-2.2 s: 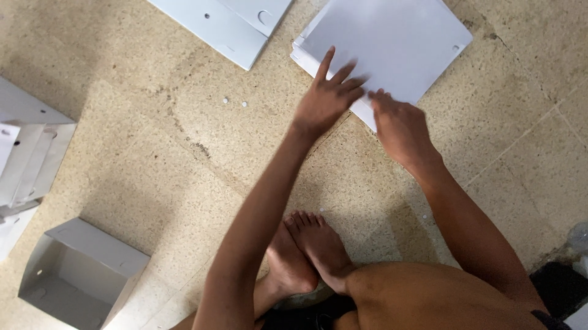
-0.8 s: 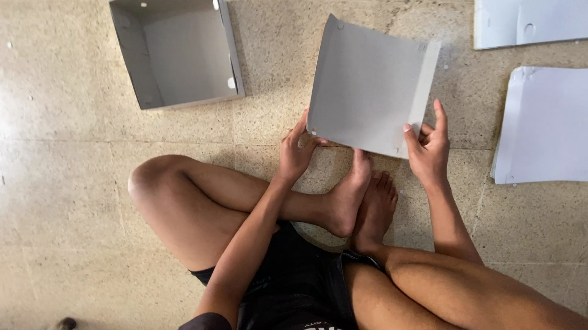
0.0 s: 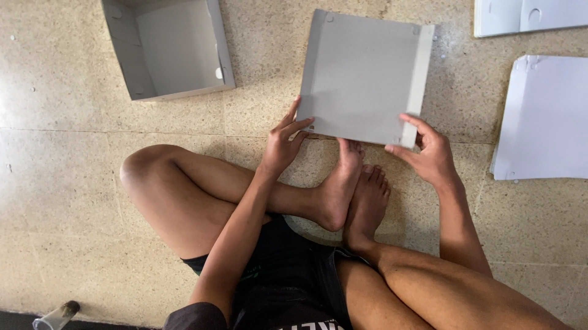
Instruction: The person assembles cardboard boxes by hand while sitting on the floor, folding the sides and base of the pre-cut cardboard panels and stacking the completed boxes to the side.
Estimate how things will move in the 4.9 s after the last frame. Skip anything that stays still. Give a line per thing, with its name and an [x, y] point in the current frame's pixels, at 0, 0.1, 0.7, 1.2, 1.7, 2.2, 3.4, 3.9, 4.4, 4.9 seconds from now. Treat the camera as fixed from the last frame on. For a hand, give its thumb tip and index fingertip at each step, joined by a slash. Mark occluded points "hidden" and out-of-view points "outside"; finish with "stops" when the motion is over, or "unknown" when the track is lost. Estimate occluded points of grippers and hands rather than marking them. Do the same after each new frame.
square white-and-grey cardboard box lid: [365, 79] [364, 76] [360, 69] [356, 70] [360, 68] [361, 72] [360, 82] stops
left hand: [309, 132]/[315, 119] [315, 135]/[319, 125] [315, 123]/[290, 98] [307, 135]/[302, 101] [312, 134]/[310, 131] [317, 143]/[321, 134] [374, 150]/[368, 149] [372, 149]/[366, 152] [379, 149]/[377, 144] [374, 152]/[376, 141]
right hand: [389, 155]/[403, 118] [397, 143]/[403, 129] [394, 129]/[415, 108] [382, 129]/[401, 104] [392, 128]/[397, 115] [403, 122]/[405, 120] [380, 136]/[378, 144] [380, 135]/[375, 137] [383, 152]/[388, 137] [377, 149]/[388, 130]

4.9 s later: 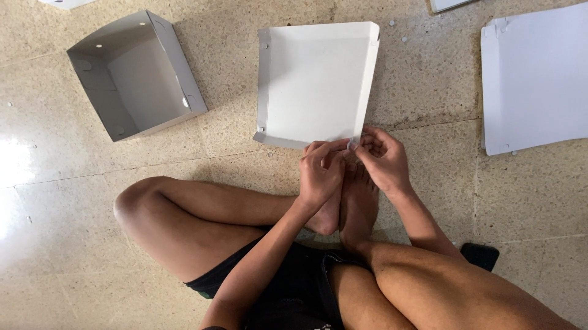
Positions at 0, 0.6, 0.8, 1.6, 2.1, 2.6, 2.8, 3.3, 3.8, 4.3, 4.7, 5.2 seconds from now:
square white-and-grey cardboard box lid: [315, 86] [311, 85] [309, 85] [307, 88] [308, 90] [308, 88] [307, 90] [305, 94] [299, 88] stops
left hand: [347, 151]/[346, 140] [345, 146]/[347, 141] [348, 145]/[348, 139] [351, 138]/[355, 134] [349, 137]/[354, 131] [346, 136]/[356, 130] [353, 148]/[358, 129] [353, 140]/[357, 129] [346, 141]/[346, 138] [347, 140]/[350, 138] [342, 133]/[343, 129] [344, 135]/[347, 130]
right hand: [350, 148]/[359, 126] [352, 146]/[363, 122] [350, 147]/[362, 123] [358, 137]/[361, 132] [353, 139]/[359, 125] [361, 135]/[362, 126] [362, 133]/[361, 125] [360, 133]/[359, 126] [353, 132]/[362, 125] stops

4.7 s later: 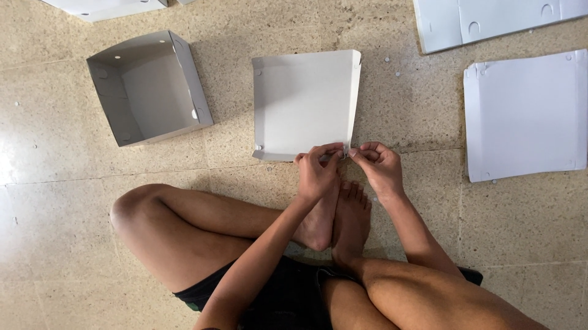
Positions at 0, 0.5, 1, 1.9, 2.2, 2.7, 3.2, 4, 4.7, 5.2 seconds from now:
square white-and-grey cardboard box lid: [304, 106] [304, 106] [302, 105] [307, 103] [305, 103] [305, 105] [311, 105] [317, 101] [316, 101] [312, 108]
left hand: [340, 151]/[341, 148] [341, 153]/[344, 149] [340, 151]/[344, 147] [341, 159]/[348, 157] [343, 156]/[348, 155] [346, 151]/[342, 153] [349, 155]/[346, 153] [348, 135]/[344, 128] [364, 71]/[369, 67] [366, 87]/[358, 80]
right hand: [349, 153]/[360, 150] [350, 153]/[357, 149] [345, 153]/[349, 149] [350, 150]/[361, 147] [351, 150]/[358, 149] [352, 151]/[353, 148] [354, 147]/[357, 150] [370, 93]/[370, 99] [367, 93]/[373, 79] [369, 84]/[368, 83]

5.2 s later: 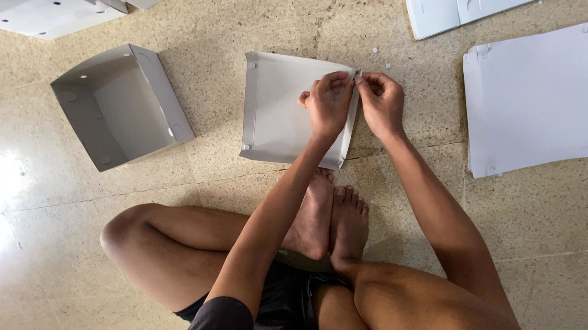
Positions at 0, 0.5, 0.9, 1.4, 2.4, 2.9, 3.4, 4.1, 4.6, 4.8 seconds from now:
square white-and-grey cardboard box lid: [298, 111] [297, 111] [300, 109] [295, 103] [293, 103] [310, 73] [301, 86] [314, 84] [305, 101] [303, 104]
left hand: [354, 83]/[345, 77] [352, 74]/[354, 77] [359, 76]/[355, 73] [354, 76]/[358, 73] [355, 95]/[357, 86] [304, 150]/[251, 121] [286, 151]/[267, 125] [280, 115]/[253, 68] [265, 54]/[277, 39] [261, 53]/[267, 42]
right hand: [357, 80]/[356, 78] [356, 76]/[355, 75] [361, 75]/[358, 77] [359, 81]/[363, 76] [370, 93]/[374, 67] [380, 107]/[376, 105] [350, 133]/[355, 115] [368, 91]/[388, 83] [363, 79]/[367, 73] [362, 81]/[364, 78]

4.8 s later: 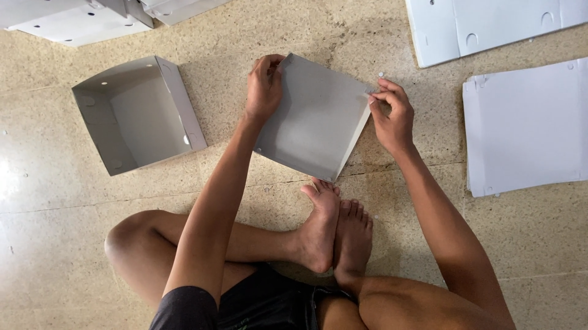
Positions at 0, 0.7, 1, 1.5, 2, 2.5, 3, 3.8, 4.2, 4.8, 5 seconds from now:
square white-and-grey cardboard box lid: [314, 117] [307, 126] [305, 131] [326, 99] [319, 107] [307, 108] [304, 109] [301, 105] [299, 106] [294, 114] [300, 123]
left hand: [278, 69]/[284, 59] [286, 72]/[284, 75] [294, 70]/[289, 82] [354, 139]/[363, 123] [352, 166]/[354, 152] [344, 162]/[345, 147] [344, 161]/[343, 147] [339, 154]/[343, 150] [341, 156]/[341, 150] [335, 158]/[337, 155] [336, 169]/[339, 168]
right hand: [371, 99]/[372, 96] [360, 101]/[365, 80] [349, 103]/[347, 93] [389, 102]/[387, 102] [359, 150]/[360, 146] [357, 144]/[355, 145] [352, 151]/[351, 146] [346, 154]/[352, 136] [345, 155]/[349, 142] [345, 155]/[341, 150] [342, 132]/[350, 122]

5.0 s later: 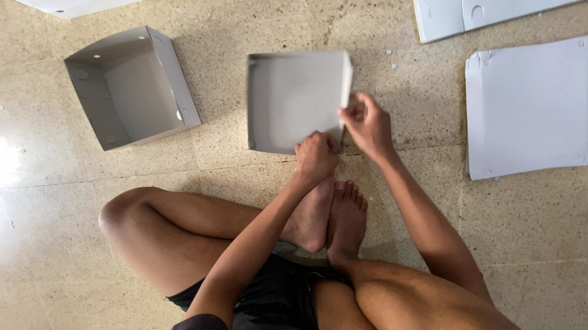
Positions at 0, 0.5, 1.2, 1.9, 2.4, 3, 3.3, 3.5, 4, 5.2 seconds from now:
square white-and-grey cardboard box lid: [298, 103] [299, 110] [298, 110] [300, 110] [300, 109] [303, 111] [302, 112] [303, 112] [302, 111] [337, 52]
left hand: [333, 151]/[336, 151] [359, 69]/[353, 68] [350, 83]/[351, 76] [346, 82]/[350, 78] [350, 83]/[352, 79] [356, 83]/[353, 80] [354, 86]/[354, 84] [355, 84]/[354, 82] [350, 79]/[350, 73] [372, 111]/[370, 113]
right hand: [340, 112]/[348, 102] [354, 97]/[360, 79] [361, 80]/[358, 81] [360, 84]/[355, 83] [359, 84]/[359, 81] [358, 83]/[358, 82] [358, 84]/[361, 84] [359, 85]/[360, 83] [356, 84]/[356, 78] [372, 108]/[380, 89]

